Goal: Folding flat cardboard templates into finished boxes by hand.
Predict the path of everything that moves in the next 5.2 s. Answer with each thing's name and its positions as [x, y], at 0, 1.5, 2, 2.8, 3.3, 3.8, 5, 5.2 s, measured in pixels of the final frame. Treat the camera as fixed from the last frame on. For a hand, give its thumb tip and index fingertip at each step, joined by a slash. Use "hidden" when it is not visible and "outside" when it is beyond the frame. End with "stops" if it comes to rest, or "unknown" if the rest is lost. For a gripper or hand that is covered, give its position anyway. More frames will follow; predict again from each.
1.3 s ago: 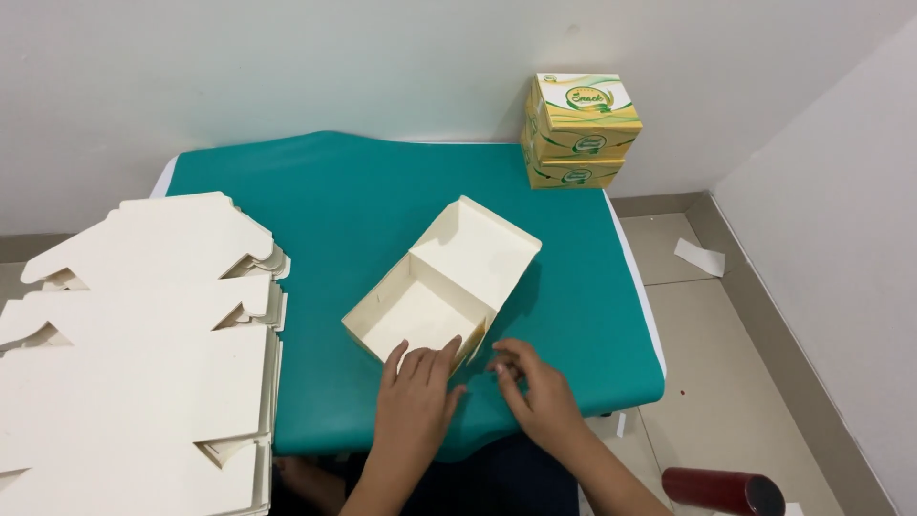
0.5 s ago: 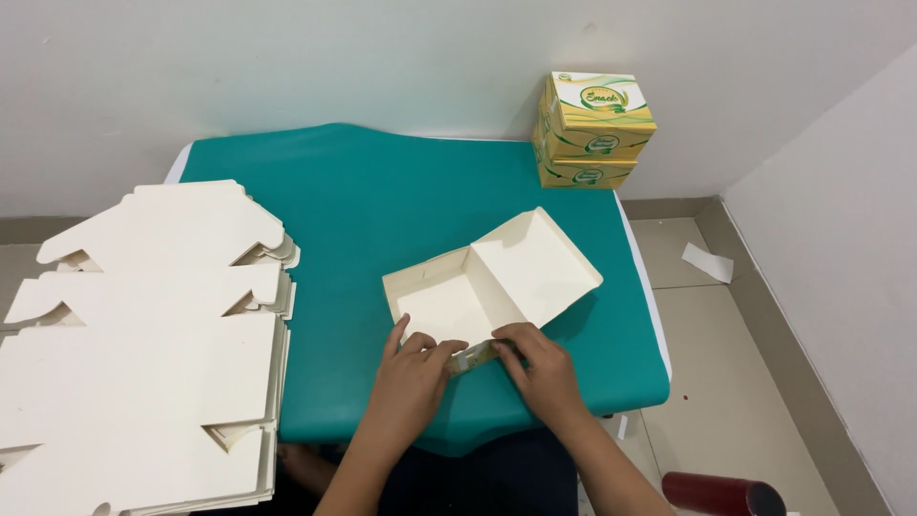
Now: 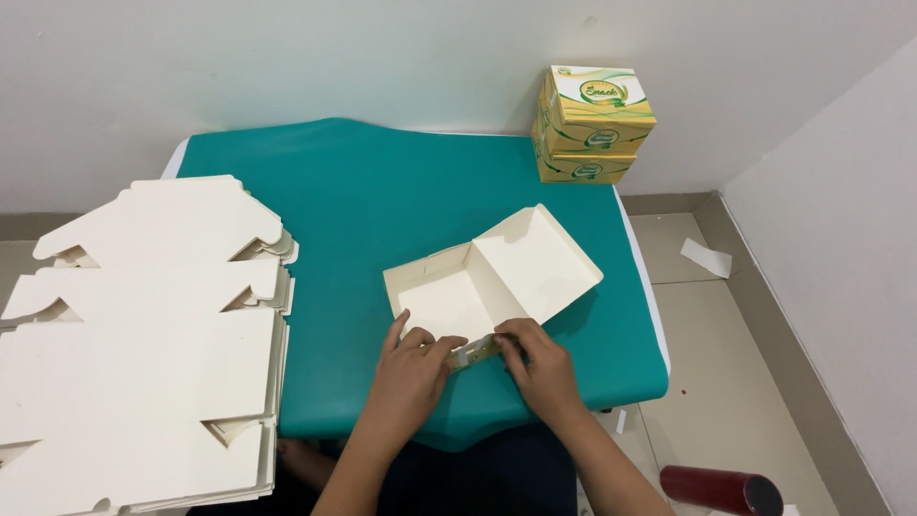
yellow and white snack box: [480, 294] [478, 294] [479, 294] [478, 293] [474, 291] [473, 299] [476, 317] [476, 321]
left hand: [445, 361]/[458, 340] [437, 363]/[441, 336] [444, 365]/[446, 334] [463, 371]/[460, 314] [484, 389]/[461, 307] [464, 381]/[417, 321] [434, 324]/[414, 267] [432, 322]/[414, 266]
right hand: [499, 344]/[499, 333] [482, 353]/[475, 343] [482, 353]/[476, 343] [481, 357]/[477, 349] [477, 365]/[475, 349] [521, 316]/[512, 311] [533, 312]/[530, 257] [535, 318]/[528, 262]

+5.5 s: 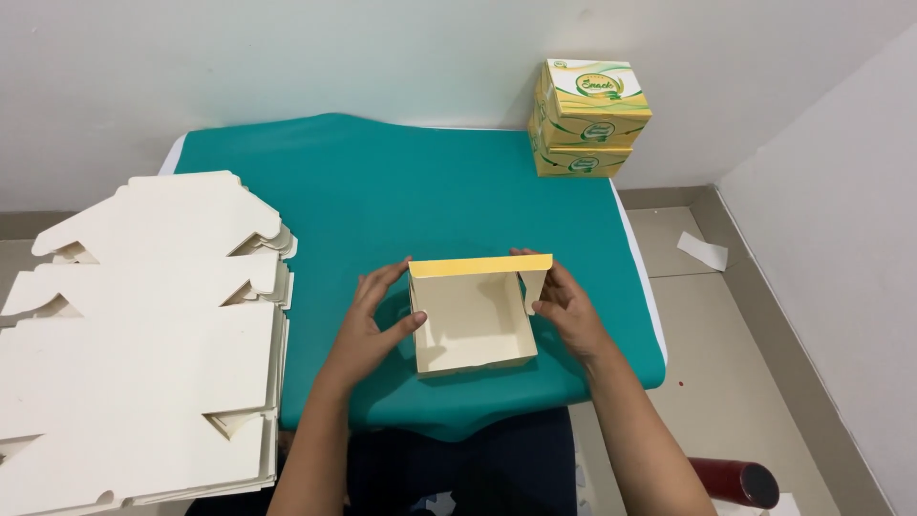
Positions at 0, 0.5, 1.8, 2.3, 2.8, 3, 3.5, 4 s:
yellow and white snack box: [474, 312] [476, 316] [475, 313] [485, 328] [481, 330] stops
left hand: [429, 315]/[411, 262] [426, 313]/[412, 258] [415, 337]/[416, 272] [443, 393]/[441, 338] [442, 388]/[445, 349] [441, 383]/[443, 347] [442, 393]/[446, 363] [444, 409]/[413, 355]
right hand: [532, 308]/[527, 252] [535, 315]/[526, 260] [525, 328]/[512, 279] [556, 366]/[523, 300] [527, 367]/[517, 318] [523, 383]/[512, 324] [530, 366]/[516, 323] [524, 384]/[528, 315]

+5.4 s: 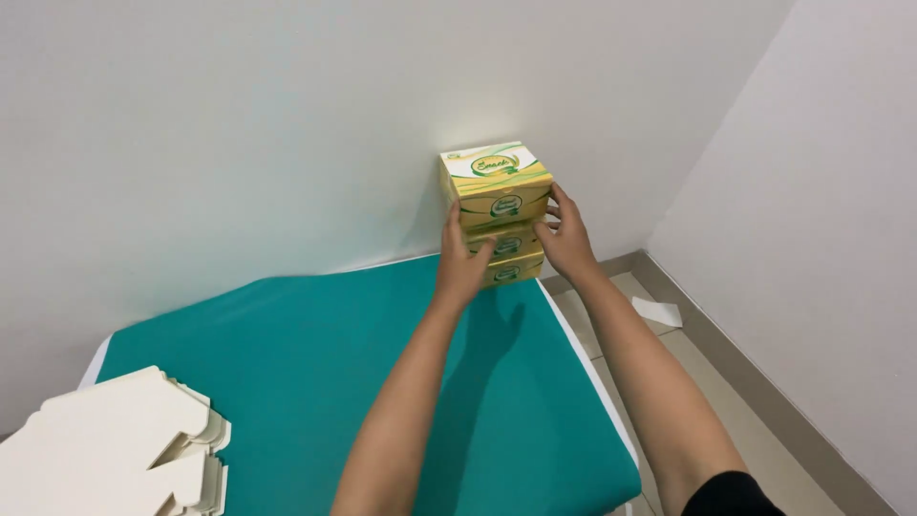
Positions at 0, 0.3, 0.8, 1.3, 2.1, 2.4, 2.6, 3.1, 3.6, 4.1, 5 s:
yellow and white snack box: [497, 182] [509, 167] [500, 160] stops
flat cardboard box template: [93, 473] [93, 473] [93, 473] [137, 459] [98, 510] [57, 514] [126, 469] [372, 389] [393, 378] stops
left hand: [493, 233]/[457, 198] [501, 229]/[468, 191] [389, 413]/[395, 358] outside outside outside outside outside outside/[404, 485] outside/[403, 477] outside/[409, 476]
right hand: [537, 223]/[553, 183] [545, 218]/[568, 178] [406, 367]/[392, 318] outside outside outside outside [488, 459]/[479, 455] [486, 420]/[474, 404] [470, 446]/[455, 422] [467, 468]/[459, 466]

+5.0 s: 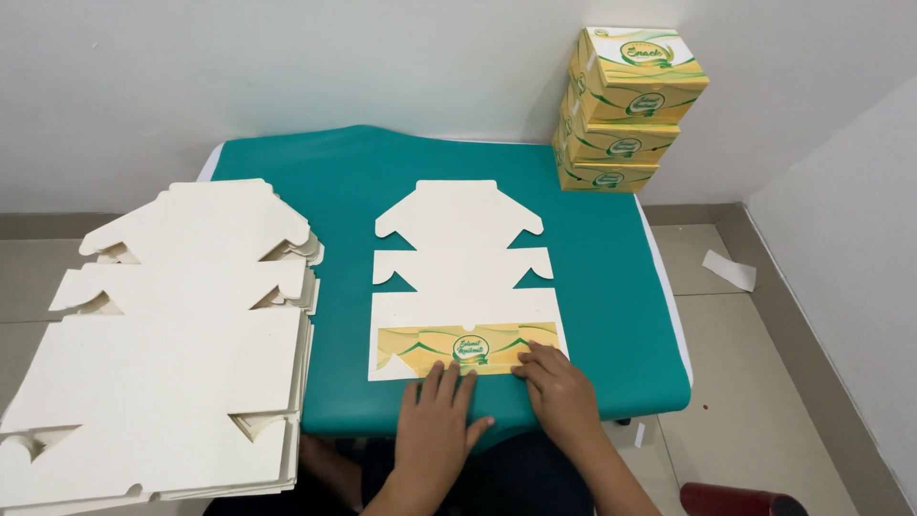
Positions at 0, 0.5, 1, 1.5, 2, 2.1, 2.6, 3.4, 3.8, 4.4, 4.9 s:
flat cardboard box template: [464, 284] [463, 285] [463, 280] [470, 282] [464, 291] [464, 291] [466, 289] [467, 294] [459, 300] [468, 302] [460, 290]
left hand: [495, 417]/[467, 373] [442, 411]/[414, 381] [432, 416]/[433, 398] [488, 432]/[470, 377] [489, 401]/[456, 349] [492, 398]/[454, 350] [482, 396]/[441, 349] [426, 375]/[389, 330] [412, 359]/[380, 329] [415, 314]/[384, 293] [469, 391]/[439, 351]
right hand: [527, 377]/[519, 373] [508, 383]/[510, 360] [512, 367]/[504, 343] [516, 285]/[510, 279] [493, 277]/[491, 267] [489, 311]/[481, 292] [511, 362]/[504, 349] [496, 366]/[510, 317] [513, 359]/[518, 328] [506, 339]/[525, 294] [478, 359]/[474, 336]

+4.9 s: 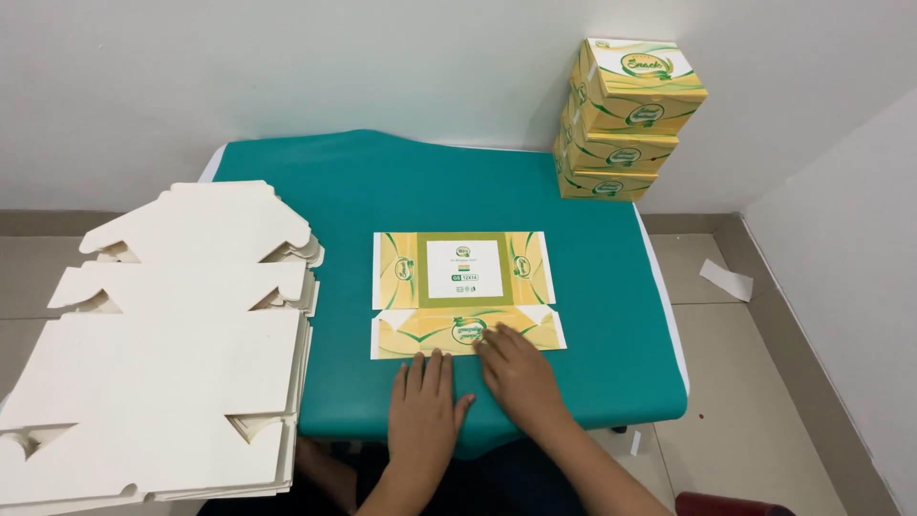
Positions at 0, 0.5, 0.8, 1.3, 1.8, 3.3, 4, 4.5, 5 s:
flat cardboard box template: [464, 294] [467, 293] [468, 294] [467, 292] [488, 259] [483, 299] [487, 298] [487, 299] [484, 289]
left hand: [472, 395]/[442, 354] [476, 398]/[441, 356] [479, 398]/[450, 351] [482, 393]/[452, 352] [468, 397]/[446, 346] [368, 340]/[345, 299] [390, 378]/[386, 335] [389, 372]/[380, 335] [427, 375]/[408, 330]
right hand: [482, 364]/[478, 340] [503, 364]/[498, 351] [523, 363]/[521, 354] [555, 289]/[565, 267] [573, 272]/[567, 258] [426, 395]/[435, 355] [398, 382]/[400, 339] [424, 399]/[408, 365] [469, 326]/[476, 297]

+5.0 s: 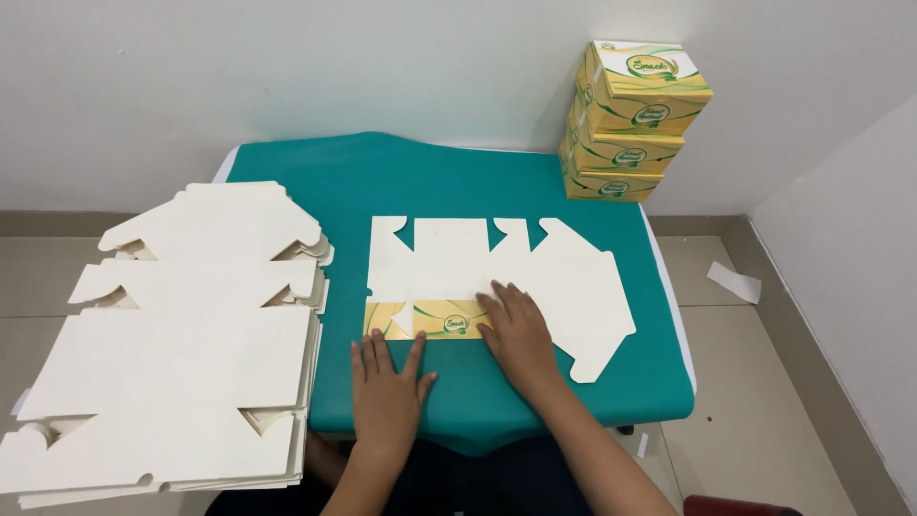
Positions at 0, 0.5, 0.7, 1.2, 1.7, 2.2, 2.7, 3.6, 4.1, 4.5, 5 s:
left hand: [436, 372]/[417, 328] [440, 370]/[415, 331] [444, 372]/[416, 333] [500, 369]/[482, 329] [510, 368]/[489, 328] [517, 374]/[499, 332] [523, 375]/[503, 334] [524, 377]/[501, 337] [552, 393]/[542, 344] [580, 399]/[552, 339] [583, 389]/[553, 338]
right hand: [478, 324]/[484, 295] [444, 355]/[437, 333] [485, 352]/[479, 335] [509, 364]/[501, 336] [534, 365]/[534, 339] [535, 334]/[536, 319] [536, 353]/[534, 337] [532, 363]/[530, 343] [556, 393]/[551, 348] [582, 371]/[591, 334] [585, 340]/[598, 322]

